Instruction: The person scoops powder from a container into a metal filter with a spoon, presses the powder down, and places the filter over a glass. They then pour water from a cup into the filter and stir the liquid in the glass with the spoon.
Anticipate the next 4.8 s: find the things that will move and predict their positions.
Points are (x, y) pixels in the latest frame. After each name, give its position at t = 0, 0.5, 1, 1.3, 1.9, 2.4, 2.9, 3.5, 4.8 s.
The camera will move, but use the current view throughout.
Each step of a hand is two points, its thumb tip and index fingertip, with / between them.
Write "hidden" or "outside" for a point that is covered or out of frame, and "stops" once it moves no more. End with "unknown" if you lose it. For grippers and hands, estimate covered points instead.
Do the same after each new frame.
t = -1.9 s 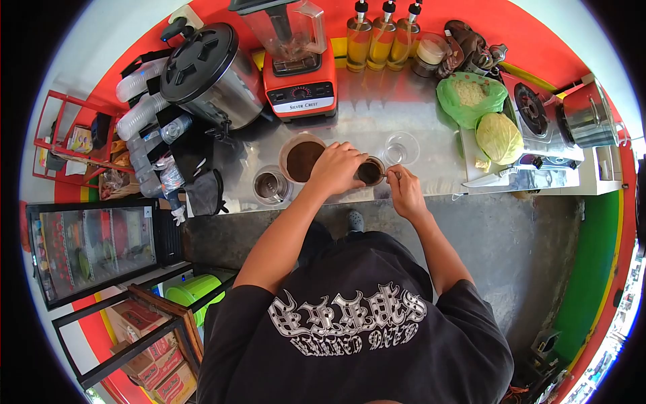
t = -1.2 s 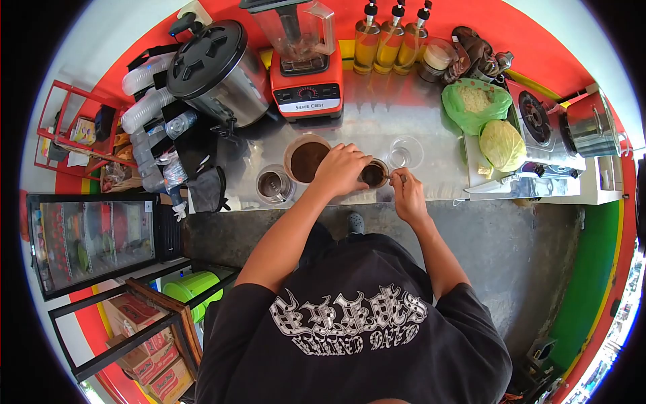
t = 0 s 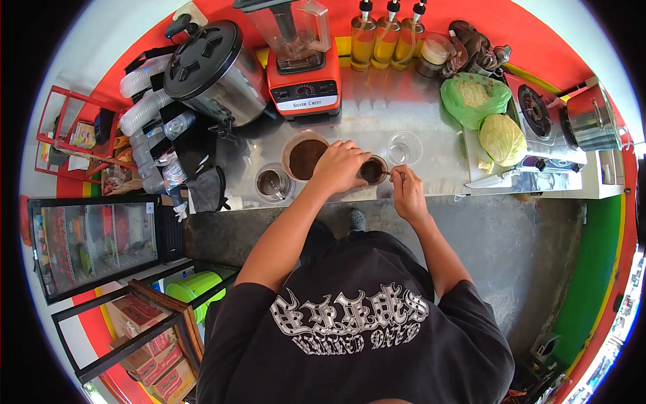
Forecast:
metal spoon: (389, 174) (389, 174) (390, 172) (387, 174) (381, 165) (375, 166) (371, 176) (383, 175) (379, 174)
right hand: (394, 170)/(392, 170) (393, 171)/(392, 172) (396, 170)/(394, 169) (394, 171)/(392, 170) (386, 164)/(385, 159) (380, 171)/(379, 163) (377, 180)/(374, 172) (387, 177)/(385, 170) (385, 180)/(382, 175)

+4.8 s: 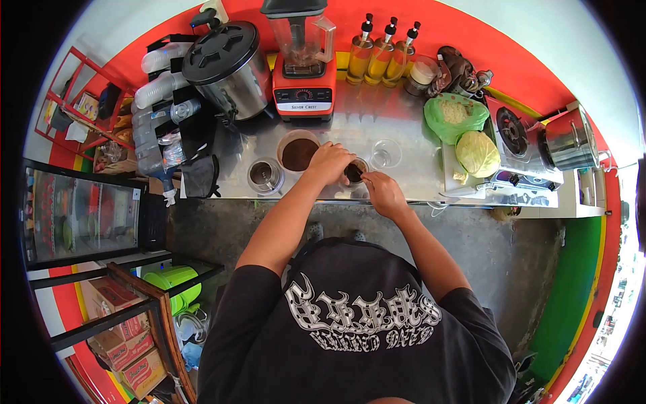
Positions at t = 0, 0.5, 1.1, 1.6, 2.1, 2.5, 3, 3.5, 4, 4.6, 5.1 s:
metal spoon: (361, 173) (360, 174) (370, 174) (368, 168) (364, 172) (355, 182) (356, 179) (354, 177) (356, 174) (361, 162) (359, 158)
left hand: (343, 181)/(354, 156) (354, 184)/(351, 153) (364, 184)/(354, 156) (359, 189)/(350, 158) (353, 189)/(351, 155) (354, 187)/(353, 154) (353, 185)/(355, 149) (353, 185)/(352, 150) (351, 184)/(348, 150) stops
right hand: (367, 178)/(364, 174) (368, 178)/(364, 174) (377, 172)/(374, 170) (374, 163)/(371, 162) (371, 177)/(365, 172) (366, 188)/(359, 182) (366, 180)/(360, 176) (366, 179)/(359, 173) (369, 179)/(360, 173) (370, 171)/(363, 162) (365, 168)/(360, 161)

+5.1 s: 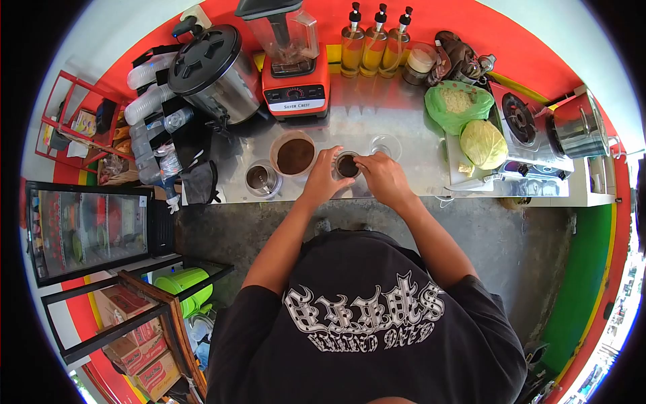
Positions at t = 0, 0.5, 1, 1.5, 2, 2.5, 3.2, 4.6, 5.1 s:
right hand: (361, 168)/(356, 161) (362, 165)/(356, 158) (359, 165)/(355, 159) (358, 166)/(355, 164) (360, 163)/(354, 157) (359, 165)/(353, 159) (364, 167)/(357, 161) (372, 150)/(370, 147) (358, 174)/(350, 168)

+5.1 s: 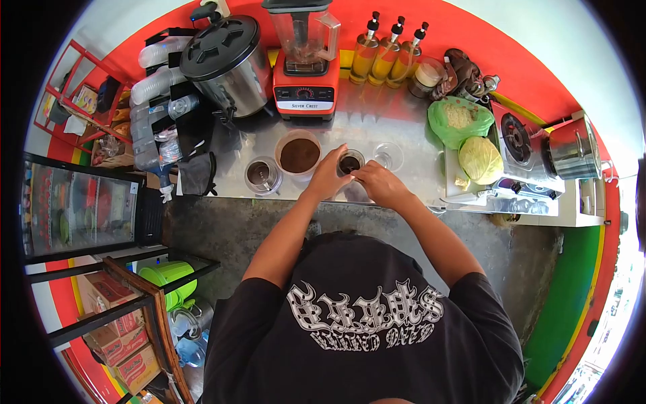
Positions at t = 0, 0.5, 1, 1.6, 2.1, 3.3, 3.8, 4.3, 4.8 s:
clear glass of dark coffee: (350, 164) (350, 162) (367, 163) (375, 84) (375, 54) (378, 116) (359, 129) (354, 138) (344, 138)
metal spoon: (352, 172) (354, 164) (379, 157) (416, 47) (432, 14) (429, 99) (404, 138) (380, 133) (389, 133)
left hand: (353, 175)/(347, 143) (359, 175)/(349, 144) (374, 180)/(371, 145) (367, 80)/(390, 53) (343, 15)/(400, 21) (405, 155)/(377, 69) (390, 168)/(357, 87) (385, 172)/(347, 98) (372, 167)/(333, 103)
right hand: (361, 179)/(354, 172) (366, 175)/(358, 165) (385, 145)/(384, 147) (435, 15)/(421, 37) outside (433, 71)/(429, 84) (422, 128)/(413, 124) (389, 141)/(380, 126) (406, 110)/(395, 125)

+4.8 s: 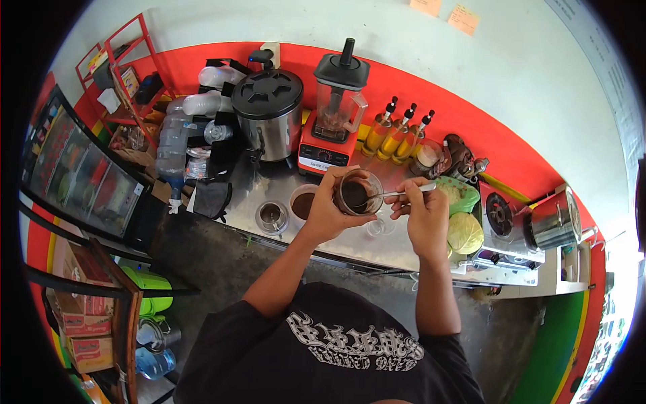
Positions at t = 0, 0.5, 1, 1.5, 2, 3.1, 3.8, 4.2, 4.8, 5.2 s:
clear glass of dark coffee: (358, 194) (347, 194) (339, 196) (315, 204) (319, 206) (320, 199) (319, 208) (322, 208) (324, 201) (336, 206)
metal spoon: (392, 194) (383, 197) (363, 219) (339, 211) (346, 217) (342, 210) (357, 206) (363, 198) (346, 213) (368, 214)
left hand: (375, 219)/(356, 167) (366, 219)/(343, 168) (361, 221)/(336, 172) (340, 222)/(307, 179) (343, 222)/(309, 181) (342, 215)/(312, 177) (337, 224)/(312, 185) (342, 226)/(314, 185) (345, 219)/(317, 175) (352, 225)/(332, 181)
right hand: (406, 180)/(397, 190) (399, 198)/(393, 193) (377, 230)/(371, 218) (360, 223)/(349, 213) (352, 221)/(350, 212) (355, 218)/(348, 212) (376, 192)/(362, 199) (389, 186)/(373, 191) (362, 215)/(354, 211) (381, 204)/(369, 210)

